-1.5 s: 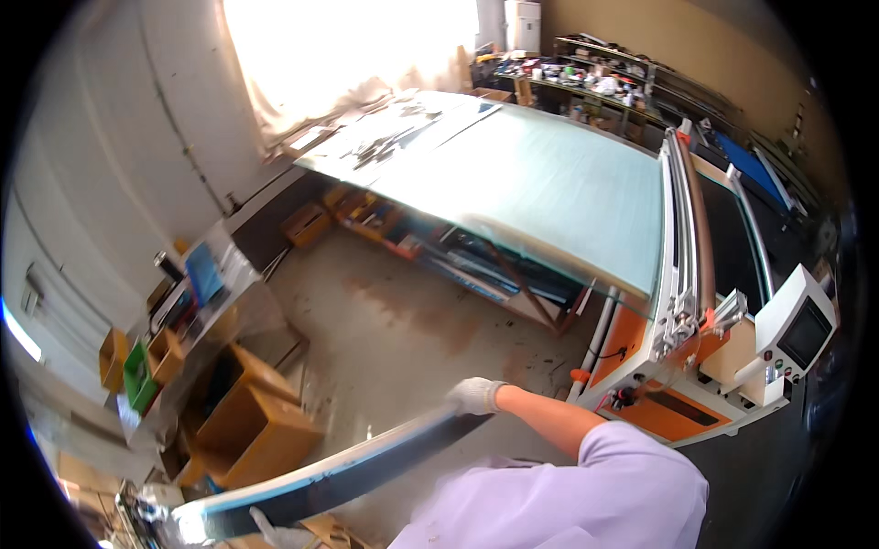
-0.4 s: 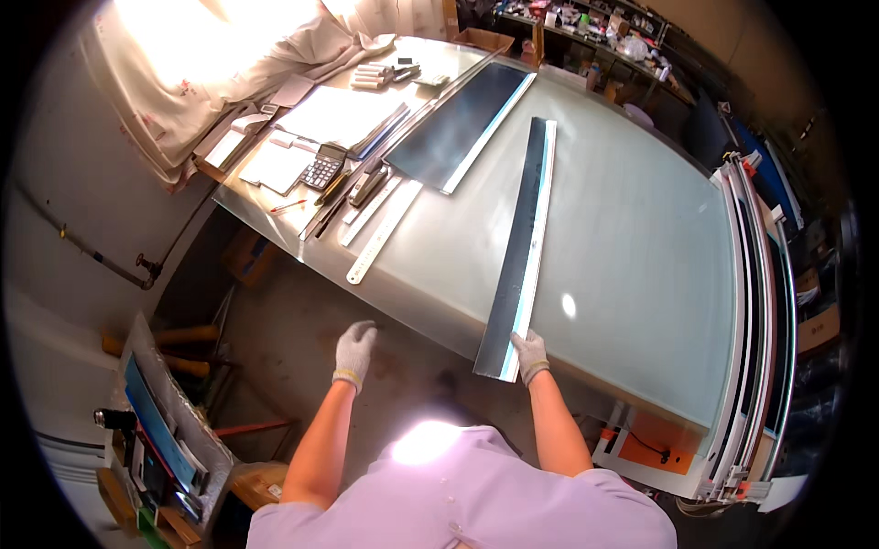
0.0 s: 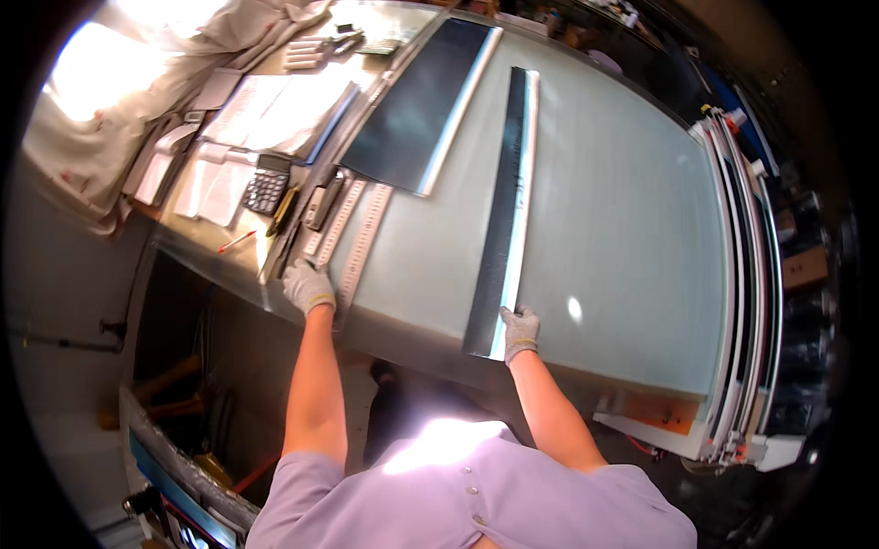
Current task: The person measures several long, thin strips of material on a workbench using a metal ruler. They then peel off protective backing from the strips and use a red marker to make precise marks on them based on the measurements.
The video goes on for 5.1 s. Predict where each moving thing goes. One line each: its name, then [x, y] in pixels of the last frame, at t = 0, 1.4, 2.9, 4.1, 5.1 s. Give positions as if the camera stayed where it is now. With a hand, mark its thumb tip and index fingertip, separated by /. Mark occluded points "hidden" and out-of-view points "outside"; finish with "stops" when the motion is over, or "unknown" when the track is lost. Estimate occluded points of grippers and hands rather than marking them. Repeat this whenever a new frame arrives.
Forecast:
long dark strip with blue and white edge: [511, 209] [492, 247] stops
long metal ruler: [339, 224] [506, 354] [528, 335] stops
left hand: [322, 264]/[302, 267] [411, 348]/[409, 328] [432, 351]/[433, 325] stops
right hand: [501, 308]/[507, 306] [498, 364]/[490, 344] [537, 353]/[537, 333] stops

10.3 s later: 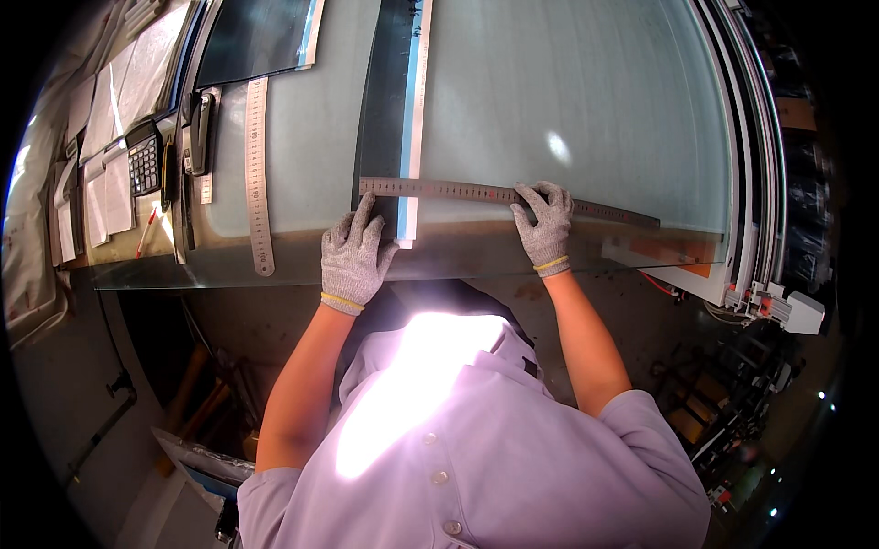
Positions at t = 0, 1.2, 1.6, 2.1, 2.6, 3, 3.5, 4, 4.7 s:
left hand: [389, 246]/[377, 218] [391, 248]/[378, 221] [393, 248]/[379, 218] [392, 246]/[380, 224] [391, 248]/[379, 222] [391, 248]/[380, 221] [390, 247]/[379, 220] [391, 246]/[377, 218] [376, 215]/[344, 204]

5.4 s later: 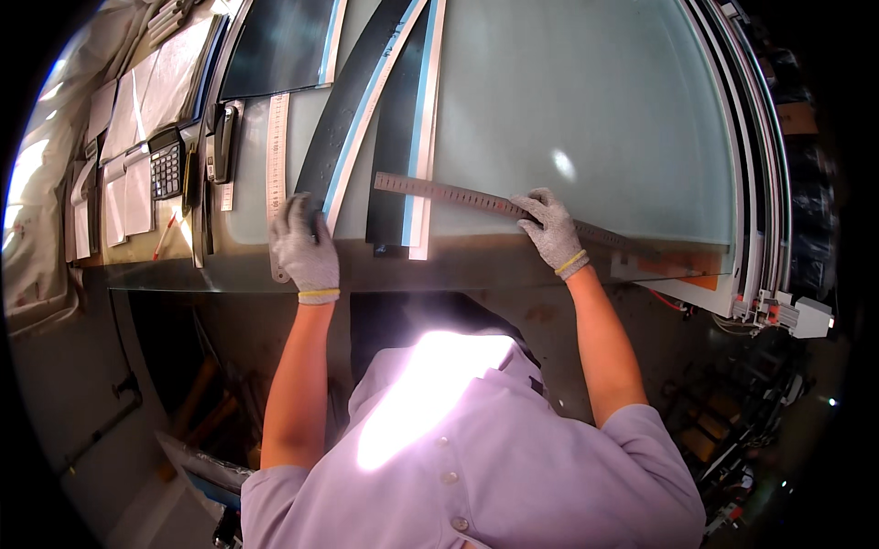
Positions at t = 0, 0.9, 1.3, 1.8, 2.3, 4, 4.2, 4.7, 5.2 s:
long dark strip with blue and white edge: [353, 93] [343, 118] [343, 118] [343, 118] [344, 95] [330, 102] stops
long dark strip with blue and white edge: [407, 130] [407, 130] [407, 130] [407, 130] [400, 104] [388, 105] stops
long metal ruler: [519, 210] [512, 195] [512, 195] [514, 196] [550, 224] [511, 201] stops
left hand: [326, 217]/[309, 197] [394, 257]/[385, 228] [394, 257]/[385, 228] [392, 255]/[382, 215] [380, 199]/[368, 175] unknown
right hand: [520, 225]/[514, 199] [520, 210]/[511, 187] [521, 209]/[510, 186] [522, 211]/[513, 185] [554, 236]/[550, 212] [521, 214]/[510, 191] stops

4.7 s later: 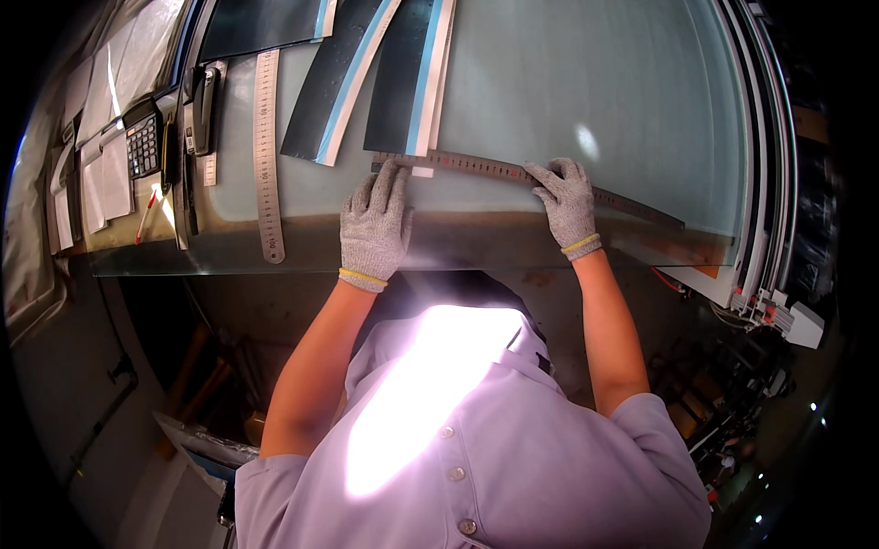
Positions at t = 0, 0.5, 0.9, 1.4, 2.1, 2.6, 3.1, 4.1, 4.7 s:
long dark strip with blue and white edge: [338, 71] [338, 71] outside outside outside [416, 20] stops
long dark strip with blue and white edge: hidden hidden hidden hidden hidden hidden [415, 158] [652, 77] [642, 128]
long metal ruler: [529, 176] [529, 179] [533, 213] [548, 213] [611, 218] [595, 200] [594, 199] [661, 204] [661, 188]
right hand: [537, 190]/[528, 165] [536, 195]/[526, 170] [533, 223]/[525, 201] [551, 223]/[544, 204] [605, 228]/[607, 207] [592, 214]/[591, 189] [590, 212]/[592, 188] [662, 216]/[663, 196] [666, 202]/[664, 181]

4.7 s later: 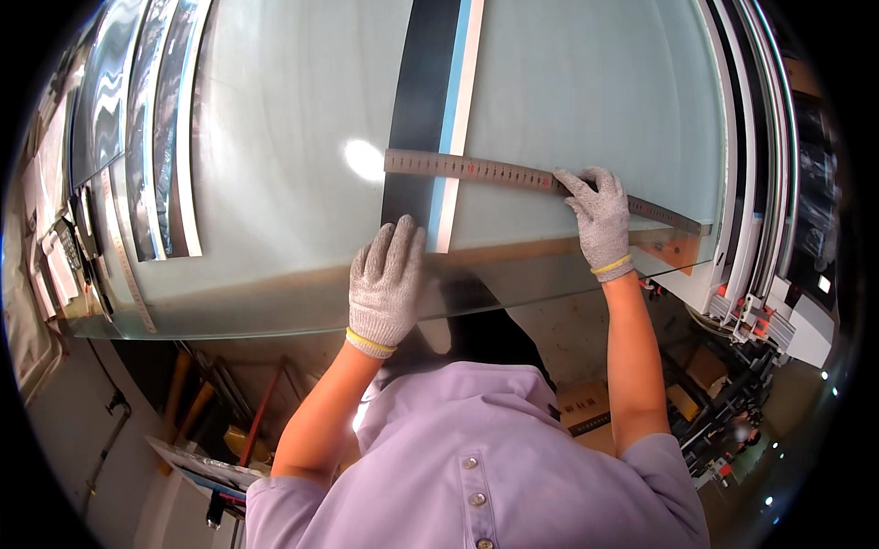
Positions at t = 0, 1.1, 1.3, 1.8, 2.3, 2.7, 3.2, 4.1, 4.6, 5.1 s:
long dark strip with blue and white edge: [433, 110] [433, 110] [433, 110] [433, 110] [433, 110] [433, 110] [409, 58] [318, 136] outside outside
long metal ruler: [556, 183] [552, 188] [551, 185] [553, 187] [553, 186] [553, 187] [621, 149] [674, 136] [674, 136] [637, 142]
left hand: [425, 283]/[419, 231] [423, 239]/[405, 188] [422, 239]/[404, 189] [420, 238]/[403, 187] [420, 236]/[403, 186] [421, 237]/[403, 187] [358, 281]/[343, 234] [101, 362]/[97, 354] [469, 177]/[469, 115] [396, 161]/[404, 112]
right hand: [570, 201]/[559, 171] [570, 209]/[560, 179] [571, 206]/[561, 177] [571, 207]/[559, 177] [569, 206]/[559, 176] [570, 206]/[558, 176] [626, 170]/[627, 143] [493, 100]/[485, 67] [539, 218]/[554, 189] [652, 263]/[670, 251]

